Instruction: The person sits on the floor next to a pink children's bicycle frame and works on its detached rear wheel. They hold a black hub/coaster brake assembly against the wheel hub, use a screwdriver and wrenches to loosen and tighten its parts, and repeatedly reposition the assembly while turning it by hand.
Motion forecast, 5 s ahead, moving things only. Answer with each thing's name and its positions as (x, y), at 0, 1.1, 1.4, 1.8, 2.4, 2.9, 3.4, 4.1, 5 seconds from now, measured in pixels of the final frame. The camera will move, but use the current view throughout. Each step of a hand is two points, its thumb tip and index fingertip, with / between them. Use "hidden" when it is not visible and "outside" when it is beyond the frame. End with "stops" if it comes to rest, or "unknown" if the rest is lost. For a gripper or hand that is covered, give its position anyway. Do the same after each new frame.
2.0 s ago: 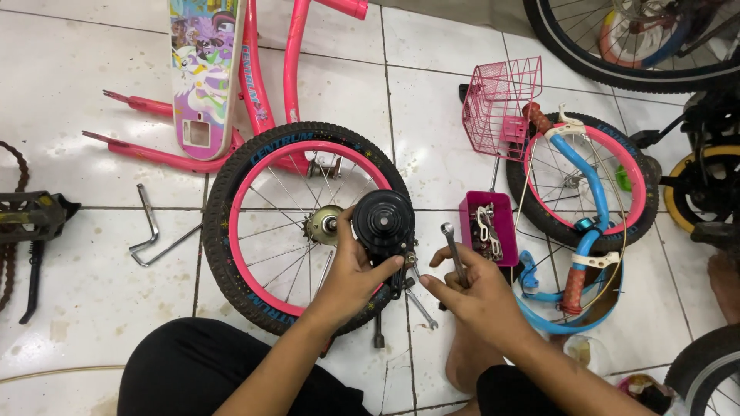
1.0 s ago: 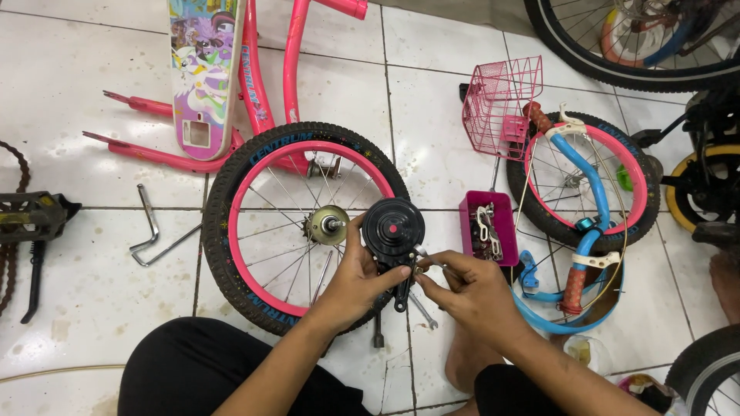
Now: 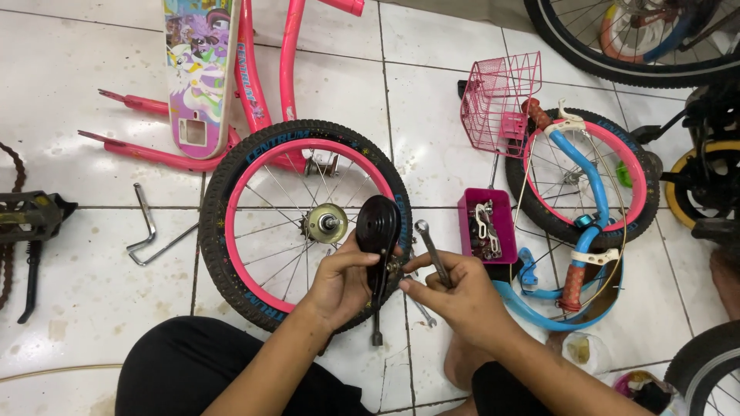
silver combination wrench: (435, 255) (427, 250) (429, 252) (433, 250) (429, 247) (431, 256) (424, 259) (421, 261) (428, 252)
left hand: (373, 260)/(387, 226) (373, 267)/(389, 232) (377, 276)/(389, 235) (367, 268)/(383, 241) (379, 262)/(389, 231) (379, 252)/(375, 213) (381, 253)/(369, 214) (382, 254)/(372, 217) (387, 250)/(368, 217)
right hand: (407, 286)/(404, 277) (392, 282)/(388, 277) (395, 280)/(389, 276) (399, 276)/(390, 273) (396, 284)/(391, 279) (400, 278)/(400, 259) (401, 276)/(402, 268) (408, 279)/(400, 267) (405, 274)/(405, 267)

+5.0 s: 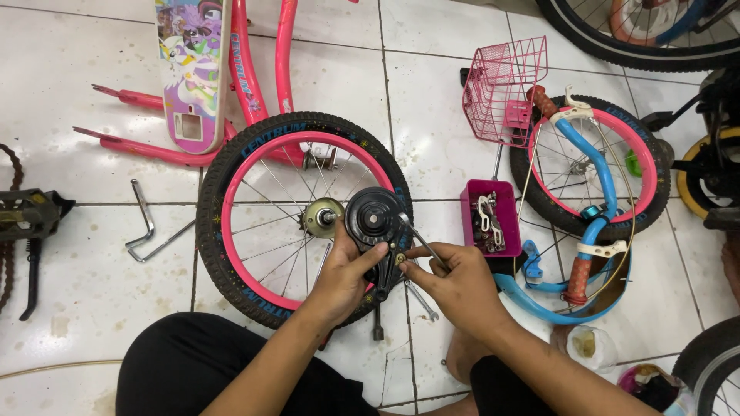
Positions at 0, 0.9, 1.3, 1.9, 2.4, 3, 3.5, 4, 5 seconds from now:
black band brake assembly: (376, 226) (388, 226) (396, 231) (418, 240) (425, 241) (431, 240) (396, 226) (378, 227) (372, 222)
silver combination wrench: (428, 246) (445, 243) (481, 287) (436, 274) (447, 277) (447, 277) (447, 277) (441, 283) (465, 252)
small metal nut: (443, 363) (443, 363) (443, 363) (443, 363) (443, 345) (444, 322) (465, 254) hidden hidden
left hand: (386, 244)/(368, 210) (387, 243)/(377, 209) (398, 253)/(392, 214) (418, 258)/(411, 221) (426, 261)/(418, 224) (426, 256)/(430, 230) (397, 238)/(390, 213) (392, 254)/(382, 222) (382, 241)/(382, 223)
right hand: (405, 268)/(405, 261) (424, 259)/(422, 259) (486, 299)/(491, 300) (433, 278)/(434, 276) (439, 354)/(435, 353) (450, 335)/(441, 330) (470, 269)/(463, 257) (434, 263)/(448, 267) (464, 245)/(455, 246)

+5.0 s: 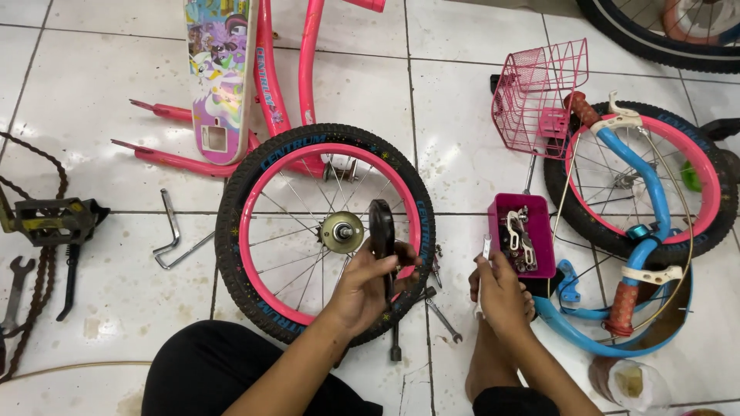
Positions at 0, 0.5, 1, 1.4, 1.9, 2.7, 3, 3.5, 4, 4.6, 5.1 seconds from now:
black band brake assembly: (382, 237) (387, 226) (383, 230) (381, 227) (382, 227) (399, 238) (403, 239) (402, 240) (402, 240) (404, 240) (389, 249)
silver combination wrench: (483, 268) (436, 262) (426, 269) (421, 273) (422, 271) (453, 262) (455, 263) (452, 257) (447, 260) (454, 259) (442, 283)
left hand: (391, 257)/(392, 238) (391, 248)/(385, 217) (391, 250)/(386, 217) (387, 246)/(384, 223) (389, 248)/(387, 226) (405, 263)/(399, 225) (408, 266)/(401, 226) (410, 268)/(401, 223) (407, 270)/(400, 224) (409, 262)/(404, 223) (406, 267)/(394, 209)
right hand: (484, 260)/(474, 261) (443, 285)/(432, 245) (445, 294)/(424, 253) (445, 298)/(423, 258) (440, 294)/(425, 258) (431, 278)/(426, 270) (429, 284)/(428, 274) (429, 279)/(425, 273) (425, 282)/(422, 277) (425, 279)/(433, 269) (423, 294)/(428, 281)

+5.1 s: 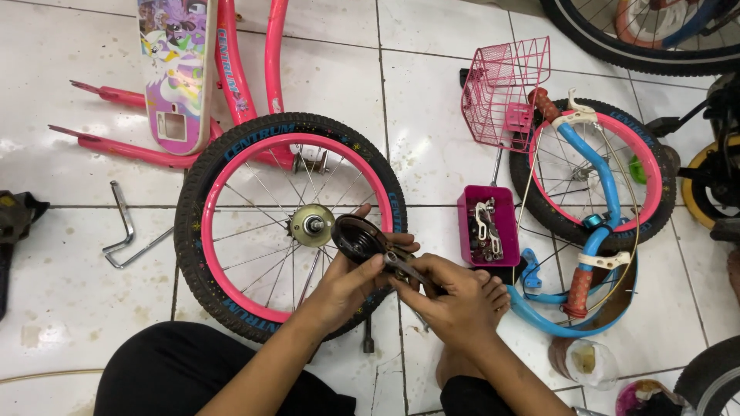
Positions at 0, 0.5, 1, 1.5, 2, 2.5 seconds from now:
black band brake assembly: (363, 243) (366, 243) (366, 246) (377, 252) stops
silver combination wrench: (416, 276) (424, 278) (429, 275) (426, 288) (422, 288) (422, 276)
left hand: (381, 260)/(367, 202) (393, 264)/(376, 212) (389, 258)/(373, 219) (382, 255)/(417, 254) (380, 258)/(414, 252) (391, 267)/(369, 210)
right hand: (397, 287)/(402, 274) (403, 289)/(406, 269) (409, 293)/(411, 270) (403, 310)/(406, 286) (402, 309)/(401, 285) (405, 295)/(404, 285)

